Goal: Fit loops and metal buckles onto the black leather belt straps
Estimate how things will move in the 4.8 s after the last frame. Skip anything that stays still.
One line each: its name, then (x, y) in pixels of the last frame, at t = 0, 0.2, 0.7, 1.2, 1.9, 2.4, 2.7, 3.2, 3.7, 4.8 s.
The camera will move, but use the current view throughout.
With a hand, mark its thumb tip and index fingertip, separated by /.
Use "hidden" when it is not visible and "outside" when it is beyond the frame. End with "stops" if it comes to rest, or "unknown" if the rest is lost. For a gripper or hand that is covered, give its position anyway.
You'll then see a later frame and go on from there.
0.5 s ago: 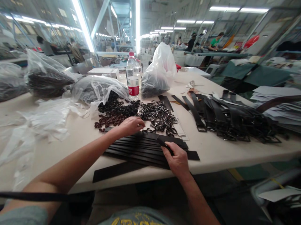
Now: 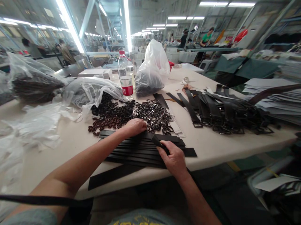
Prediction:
black leather strap with buckle: (160, 144) (160, 144) (161, 144) (161, 142) (157, 147) (152, 150) (149, 152) (159, 142) (155, 143) (156, 144)
small black belt loop: hidden hidden (145, 125) (152, 135) (151, 143) (147, 146) (147, 147) (156, 138) (156, 141) (156, 143)
left hand: (145, 129)/(146, 130) (144, 128)/(146, 129) (147, 125)/(147, 127) (154, 136)/(150, 139) (152, 140)/(153, 138) (148, 141)/(151, 149) (152, 139)/(152, 149) (153, 138)/(157, 139) (155, 141)/(159, 140) (155, 140)/(159, 140)
right hand: (159, 146)/(158, 143) (159, 146)/(158, 143) (160, 146)/(159, 143) (161, 144)/(160, 141) (157, 150)/(155, 147) (153, 156)/(150, 155) (152, 155)/(150, 153) (159, 145)/(159, 142) (154, 146)/(156, 141) (156, 151)/(155, 149)

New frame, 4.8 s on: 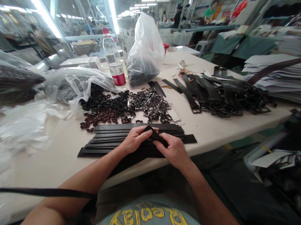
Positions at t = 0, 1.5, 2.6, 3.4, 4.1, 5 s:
left hand: (153, 131)/(158, 131) (155, 134)/(155, 133) (156, 134)/(155, 133) (156, 134)/(155, 134) (156, 134)/(154, 136) (156, 135)/(156, 133)

